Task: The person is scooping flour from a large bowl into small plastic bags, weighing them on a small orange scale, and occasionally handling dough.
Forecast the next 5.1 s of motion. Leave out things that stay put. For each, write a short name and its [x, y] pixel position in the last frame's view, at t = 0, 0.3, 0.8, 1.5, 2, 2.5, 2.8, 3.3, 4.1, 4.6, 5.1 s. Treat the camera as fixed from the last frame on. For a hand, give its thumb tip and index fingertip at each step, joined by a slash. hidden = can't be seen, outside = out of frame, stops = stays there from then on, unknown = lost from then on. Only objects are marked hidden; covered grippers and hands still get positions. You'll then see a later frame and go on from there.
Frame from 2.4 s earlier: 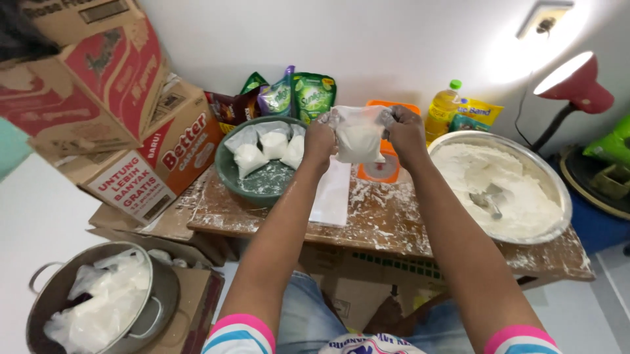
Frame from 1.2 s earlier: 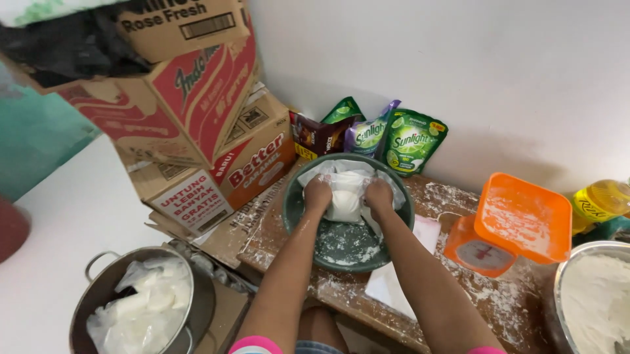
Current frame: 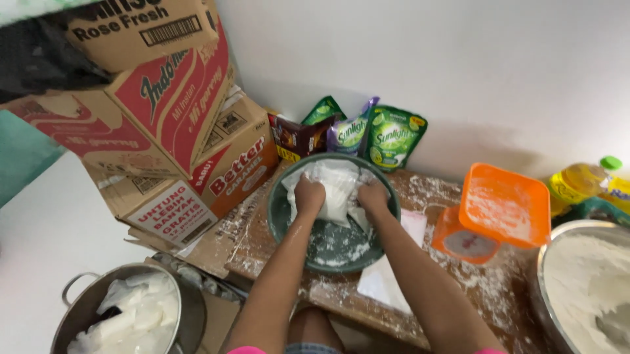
clear plastic bag: hidden hidden hidden hidden hidden hidden hidden hidden [425, 258] [441, 270] [457, 287]
left hand: [315, 180]/[305, 176] [353, 217]/[351, 211] [410, 276]/[411, 268] [394, 291]/[392, 283] [395, 281]/[386, 266] [390, 271]/[385, 270] [399, 283]/[389, 264] [389, 268]/[384, 270] [409, 284]/[392, 264] [411, 261]/[398, 263] [413, 270]/[399, 261]
right hand: [360, 190]/[368, 181] [384, 209]/[386, 206] [408, 262]/[406, 255] [403, 290]/[400, 276] [402, 289]/[399, 277] [401, 286]/[400, 274] [402, 286]/[401, 274] [404, 290]/[404, 279] [436, 269]/[428, 269] [450, 281]/[445, 280] [471, 289]/[460, 282]

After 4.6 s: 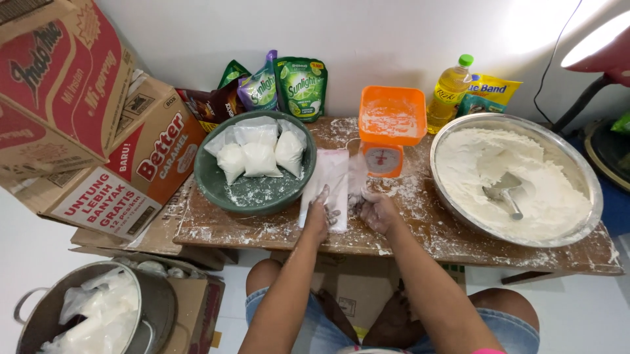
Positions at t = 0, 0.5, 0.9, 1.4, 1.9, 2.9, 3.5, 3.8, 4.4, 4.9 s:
clear plastic bag: [354, 184] [366, 192] [373, 194] [378, 194] [379, 194] [370, 191] [374, 182] [377, 183] [403, 166] [435, 152]
left hand: [328, 183]/[325, 193] [333, 192]/[322, 188] [327, 193]/[320, 191] [320, 196]/[303, 196] [332, 194]/[335, 197] [363, 191]/[364, 199] [364, 185]/[365, 182] [384, 183]/[377, 178] [406, 147]/[410, 151] [421, 134]/[426, 139]
right hand: [363, 191]/[360, 191] [376, 189]/[368, 187] [381, 199]/[382, 199] [395, 197]/[393, 198] [386, 202]/[398, 185] [378, 179]/[376, 179] [376, 185]/[383, 178] [383, 181]/[387, 173] [414, 158]/[410, 156] [464, 149]/[462, 145]

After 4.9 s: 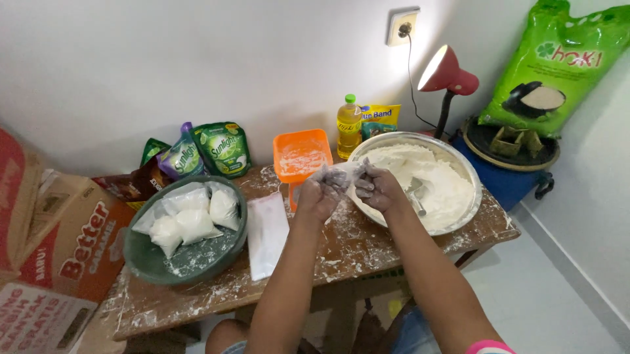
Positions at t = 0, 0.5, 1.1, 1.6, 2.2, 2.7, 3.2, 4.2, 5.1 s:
clear plastic bag: [344, 176] [362, 158] [378, 170] [380, 160] [379, 153] [386, 178] [386, 178] [380, 163] [379, 179]
left hand: [327, 164]/[333, 167] [367, 173]/[350, 155] [368, 166]/[364, 165] [379, 175]/[370, 168] [371, 173]/[358, 159] [374, 172]/[371, 175] [369, 170]/[364, 172] [364, 174]/[353, 171] [378, 179]/[366, 175]
right hand: [365, 167]/[362, 165] [368, 151]/[369, 160] [389, 152]/[391, 152] [388, 178]/[392, 161] [398, 167]/[401, 162] [397, 174]/[397, 174] [400, 168]/[398, 169] [400, 176]/[408, 173] [393, 168]/[392, 168]

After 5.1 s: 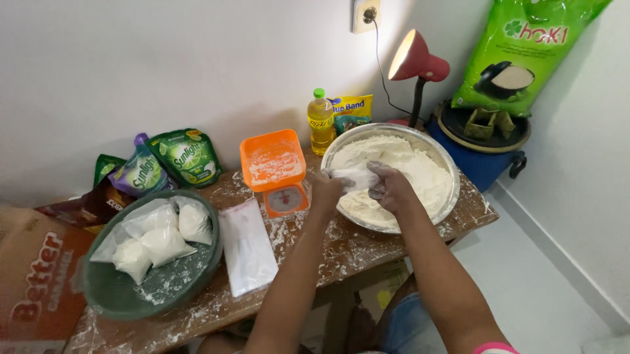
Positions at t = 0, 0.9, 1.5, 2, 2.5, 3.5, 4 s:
clear plastic bag: [354, 178] [352, 165] [357, 169] [363, 167] [362, 170] [346, 169] [342, 169]
metal flour scoop: [385, 193] [385, 193] [385, 193] [385, 193] [385, 193] [388, 179] [366, 177]
left hand: [353, 178]/[341, 174] [332, 175]/[327, 168] [341, 182]/[335, 161] [354, 182]/[347, 159] [349, 176]/[345, 164] [334, 174]/[330, 166] [333, 178]/[330, 176]
right hand: [368, 165]/[367, 165] [377, 170]/[380, 164] [373, 180]/[385, 159] [380, 170]/[377, 158] [375, 179]/[379, 161] [408, 185]/[408, 188] [378, 191]/[380, 186]

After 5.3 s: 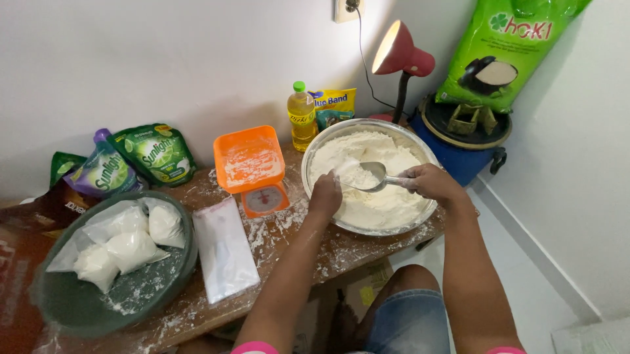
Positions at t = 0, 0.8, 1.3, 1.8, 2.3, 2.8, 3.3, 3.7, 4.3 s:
clear plastic bag: [348, 173] [336, 170] [337, 171] [334, 169] [336, 169] [336, 168] [335, 170] [332, 167] [338, 171]
metal flour scoop: [373, 177] [346, 166] [393, 154] [378, 159] [377, 153] [363, 166] [348, 166] [342, 165] [381, 164]
right hand: [400, 180]/[397, 181] [352, 157]/[356, 153] [406, 162]/[410, 160] [391, 178]/[393, 173] [396, 164]/[398, 164] [393, 166]/[393, 163] [360, 162]/[365, 162] [351, 155]/[355, 152] [396, 160]/[395, 161]

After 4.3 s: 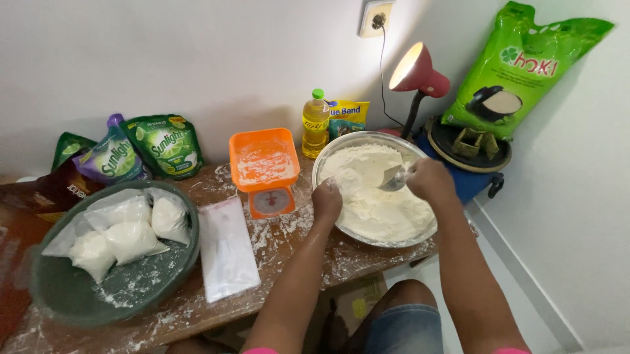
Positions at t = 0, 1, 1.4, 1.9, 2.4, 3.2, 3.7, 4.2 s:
clear plastic bag: [346, 182] [346, 182] [352, 177] [358, 176] [358, 178] [348, 149] [344, 148] [326, 140]
metal flour scoop: [393, 179] [380, 193] stops
left hand: [333, 183]/[335, 181] [336, 184]/[335, 179] [335, 184]/[331, 181] [336, 171]/[340, 172] [337, 177]/[336, 184] [330, 137]/[329, 141] [328, 133]/[323, 132] [304, 124]/[306, 123]
right hand: [407, 177]/[405, 177] [358, 174]/[356, 172] [368, 169]/[367, 170] [376, 168]/[377, 171] [373, 163]/[375, 171] [367, 138]/[366, 140] [360, 139]/[361, 136] [347, 124]/[348, 119]

